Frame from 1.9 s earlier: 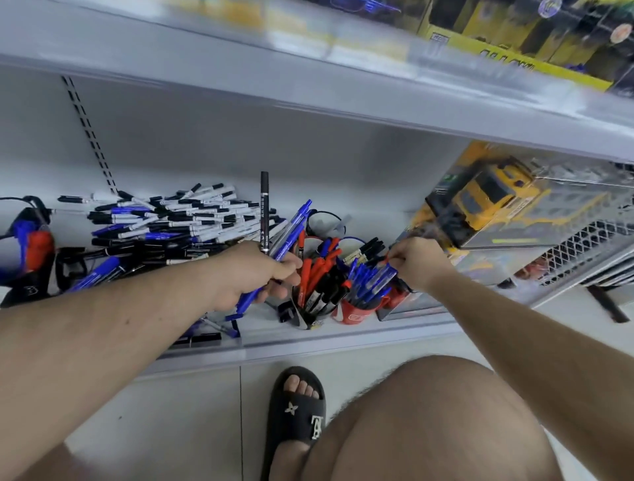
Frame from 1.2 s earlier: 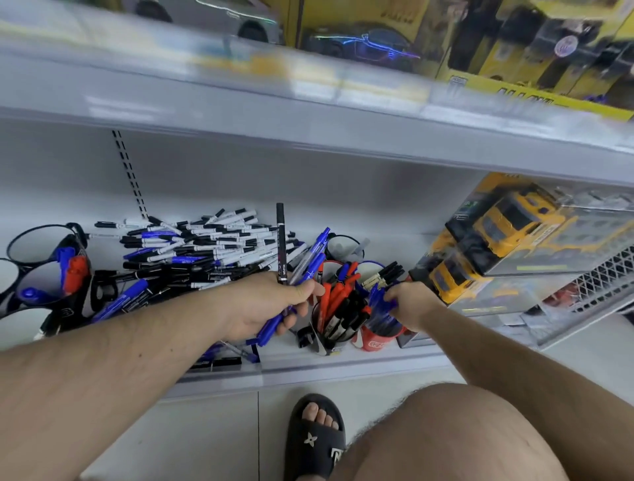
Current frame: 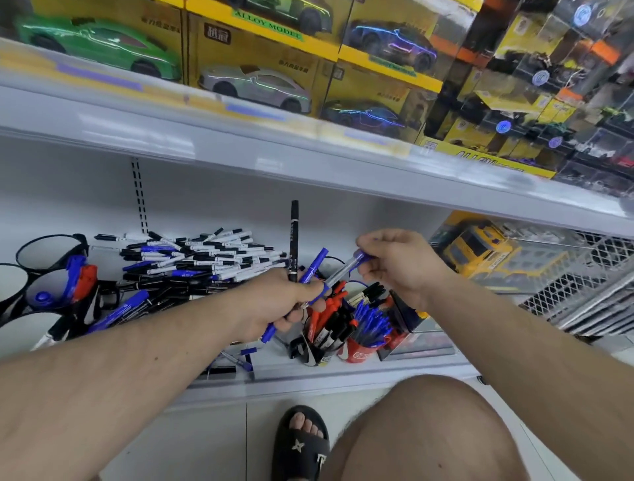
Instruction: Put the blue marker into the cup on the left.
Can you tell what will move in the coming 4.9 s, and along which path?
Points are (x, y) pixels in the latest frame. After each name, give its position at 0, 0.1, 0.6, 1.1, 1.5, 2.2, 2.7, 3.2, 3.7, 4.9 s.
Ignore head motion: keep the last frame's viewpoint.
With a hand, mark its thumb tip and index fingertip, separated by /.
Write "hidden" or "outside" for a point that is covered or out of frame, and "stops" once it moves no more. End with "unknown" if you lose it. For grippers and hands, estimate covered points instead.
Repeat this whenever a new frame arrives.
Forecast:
blue ballpoint pen: (340, 275) (347, 273) (373, 326) (366, 327) hidden hidden hidden hidden hidden hidden
slim black marker: (294, 241) (291, 241) (314, 274) (313, 284) (315, 284) (329, 261) (310, 274) (282, 236) (311, 252) (287, 277)
blue marker: (295, 295) (296, 291) hidden hidden hidden (301, 293) (295, 267) (279, 242) (308, 262) hidden
left hand: (322, 287)/(323, 298) (319, 284)/(323, 291) (316, 296)/(305, 314) (315, 304)/(306, 314) (316, 306)/(308, 314) (319, 272)/(328, 284) (301, 251)/(313, 243) (277, 228)/(282, 225) (293, 255)/(295, 263) (236, 291)/(237, 280)
right hand: (356, 243)/(356, 247) (372, 245)/(371, 250) (385, 311)/(388, 321) (371, 305)/(366, 294) (353, 321)/(354, 307) (318, 263)/(318, 266) (304, 273)/(300, 281) (309, 245)/(312, 243) (326, 236)/(319, 232) (301, 271)/(305, 274)

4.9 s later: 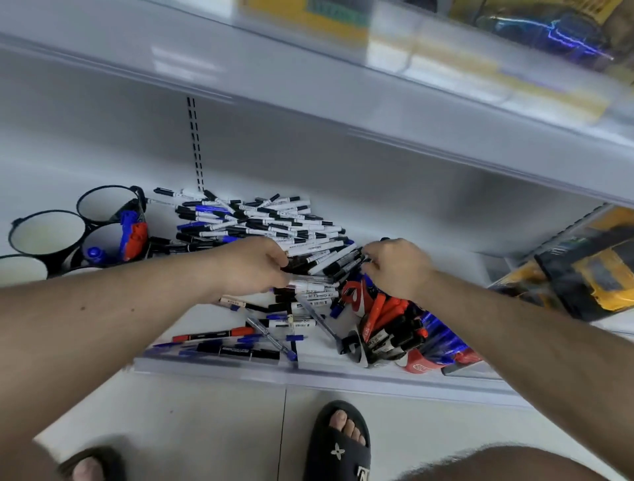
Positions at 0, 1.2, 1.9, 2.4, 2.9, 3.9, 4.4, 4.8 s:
white marker with black cap: hidden hidden hidden hidden hidden (288, 259) (289, 267) (300, 265)
slim black pen with cream label: hidden hidden hidden hidden hidden (327, 285) (318, 275) (314, 252)
clear pen with blue end: hidden hidden hidden hidden hidden (256, 252) (252, 244) (224, 218)
clear pen with blue end: hidden hidden hidden hidden hidden (314, 280) (318, 287) (319, 296)
left hand: (289, 280)/(291, 264) (221, 305)/(214, 302) (227, 309)/(223, 311) (243, 267)/(227, 268) (266, 214)/(267, 226) (259, 191)/(275, 196) (250, 173)/(269, 193) (225, 169)/(227, 176)
right hand: (366, 261)/(370, 264) (262, 357)/(262, 296) (280, 323)/(272, 304) (272, 290)/(275, 274) (228, 278)/(239, 234) (243, 215)/(247, 234) (245, 225)/(250, 242) (250, 235)/(262, 240)

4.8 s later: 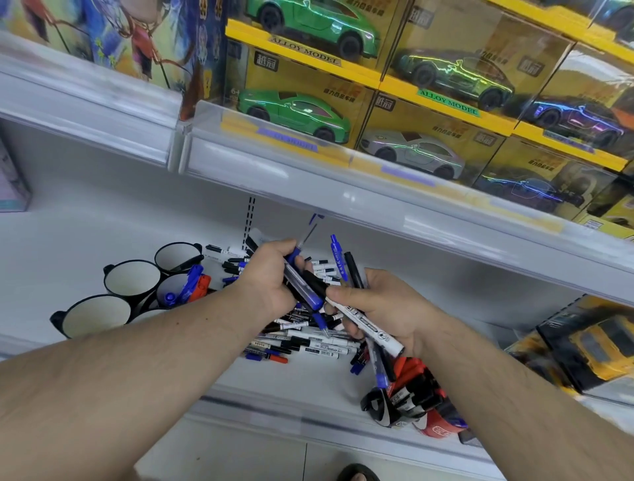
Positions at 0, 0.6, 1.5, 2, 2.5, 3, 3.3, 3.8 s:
white marker with black cap: (359, 318) (376, 321) (371, 319) (368, 308) (341, 285) (356, 306) (353, 306) (323, 295)
thick black marker: hidden (288, 288) (279, 265) (283, 263) (313, 299) (327, 323) (323, 318) (297, 310)
slim black pen with cream label: (369, 309) (367, 323) (364, 344) (370, 331) (375, 320) (375, 321) (376, 308) (347, 294)
clear pen with blue end: (295, 279) (296, 288) (289, 260) (291, 277) (318, 319) (335, 344) (326, 340) (302, 329)
clear pen with blue end: (372, 342) (370, 338) (355, 339) (360, 338) hidden hidden hidden (332, 294)
blue ballpoint pen: (347, 283) (371, 284) (380, 280) (386, 283) (376, 291) (390, 286) (392, 284) hidden
left hand: (299, 244)/(302, 249) (322, 271)/(320, 261) (287, 239)/(283, 241) (315, 246)/(310, 252) (349, 318)/(346, 307) (369, 344)/(376, 331) (360, 344)/(366, 331) (349, 330)/(333, 306)
right hand: (323, 294)/(331, 298) (332, 289)/(330, 306) (341, 301)/(350, 296) (342, 267)/(347, 281) (369, 242)/(354, 279) (359, 263)/(344, 272) (369, 258)/(349, 263) (419, 252)/(395, 271)

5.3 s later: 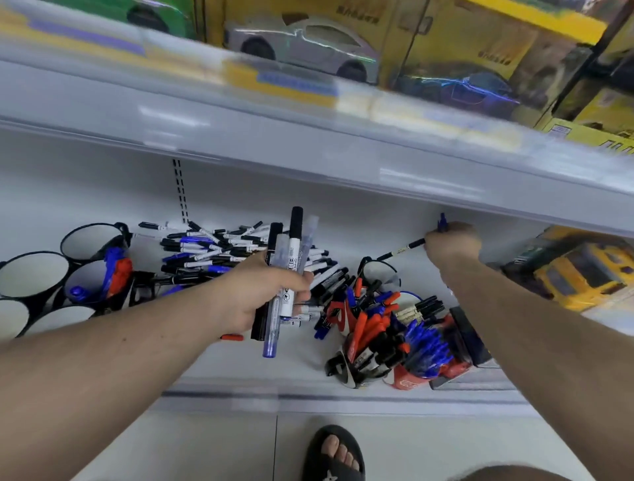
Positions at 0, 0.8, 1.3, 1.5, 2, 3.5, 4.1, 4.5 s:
white marker with black cap: (291, 262) (334, 286) (332, 295) (332, 291) (294, 261) (290, 289) (302, 275) (309, 267)
thick black marker: (267, 282) (309, 301) (304, 307) (303, 305) (274, 270) (259, 298) (279, 281) (287, 281)
clear pen with blue end: (275, 298) (314, 316) (304, 327) (302, 326) (268, 310) (301, 304) (352, 277) (400, 255)
clear pen with blue end: (303, 263) (345, 283) (347, 291) (340, 300) (322, 342) (313, 310) (356, 284) (403, 260)
blue ballpoint pen: (445, 243) (451, 313) (426, 275) (393, 273) (363, 271) (396, 266) (431, 267) (445, 255)
left hand: (310, 288)/(309, 279) (348, 313)/(351, 307) (339, 325)/(350, 308) (338, 323)/(352, 309) (301, 296)/(291, 276) (304, 338)/(311, 313) (312, 308)/(310, 287) (320, 291)/(311, 283)
right hand: (438, 238)/(441, 244) (441, 297)/(443, 305) (401, 245)/(405, 257) (345, 248)/(356, 261) (316, 248)/(336, 272) (342, 224)/(340, 241) (388, 256)/(392, 258) (432, 239)/(439, 255)

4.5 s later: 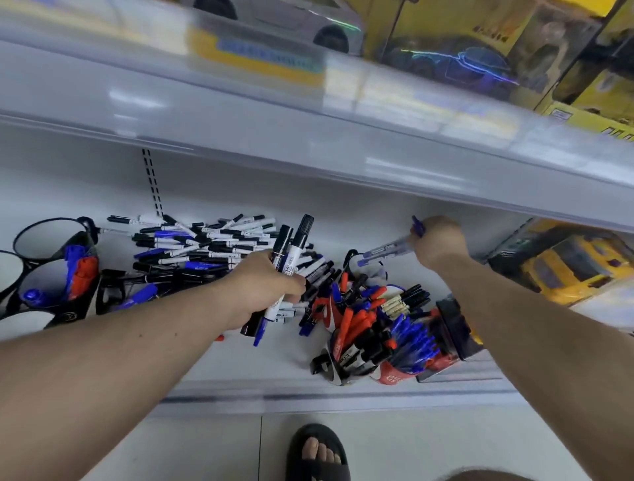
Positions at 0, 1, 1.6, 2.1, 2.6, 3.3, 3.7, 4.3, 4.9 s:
white marker with black cap: (290, 264) (269, 285) (238, 255) (158, 235) (150, 219) (216, 285) (257, 301) (270, 309) (305, 294)
thick black marker: (267, 280) (244, 299) (234, 284) (185, 257) (199, 282) (219, 317) (251, 334) (267, 339) (309, 326)
blue ballpoint pen: (432, 248) (384, 262) (332, 266) (282, 335) (341, 315) (333, 308) (307, 317) (359, 351) (351, 350)
blue ballpoint pen: hidden hidden (247, 307) (211, 263) (237, 308) (269, 281) (303, 308) (323, 335) (334, 341)
blue ballpoint pen: hidden hidden hidden (195, 244) (153, 262) (230, 329) (262, 348) (280, 348) (323, 339)
left hand: (302, 289)/(293, 281) (283, 310)/(278, 300) (246, 298)/(283, 268) (216, 255)/(227, 218) (175, 252)/(183, 237) (260, 313)/(266, 305) (294, 337)/(300, 330) (308, 336)/(315, 332) (347, 315)/(355, 316)
right hand: (419, 232)/(426, 248) (368, 260)/(379, 266) (285, 251)/(280, 243) (205, 294)/(224, 296) (273, 308)/(287, 322) (333, 200)/(302, 253) (310, 248)/(317, 241) (355, 278)/(351, 292) (350, 281)/(351, 292)

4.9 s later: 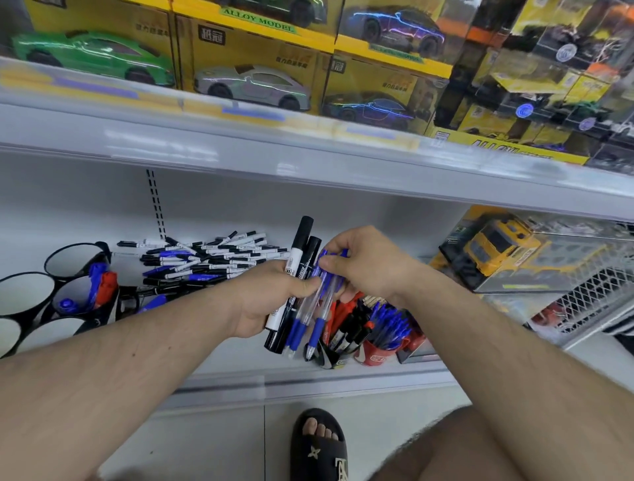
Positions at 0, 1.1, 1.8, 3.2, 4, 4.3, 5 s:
white marker with black cap: (289, 272) (319, 268) (311, 275) (306, 280) (276, 242) (254, 244) (268, 278)
thick black marker: (293, 295) (323, 283) (315, 291) (309, 296) (296, 253) (321, 239) (355, 323)
blue ballpoint pen: (325, 307) (424, 312) (382, 325) (381, 327) hidden hidden hidden
blue ballpoint pen: (312, 303) (416, 306) (379, 321) (377, 324) hidden hidden hidden
blue ballpoint pen: (304, 303) (412, 303) (376, 318) (375, 321) hidden hidden hidden
left hand: (321, 283)/(327, 285) (344, 275)/(346, 269) (335, 283)/(337, 276) (328, 289)/(332, 284) (301, 229)/(318, 226) (279, 244)/(287, 245) (266, 295)/(284, 286)
right hand: (320, 258)/(321, 266) (431, 288)/(425, 285) (384, 322)/(380, 320) (389, 309)/(378, 306) (308, 275)/(298, 293) (363, 239)/(350, 243) (304, 237)/(305, 250)

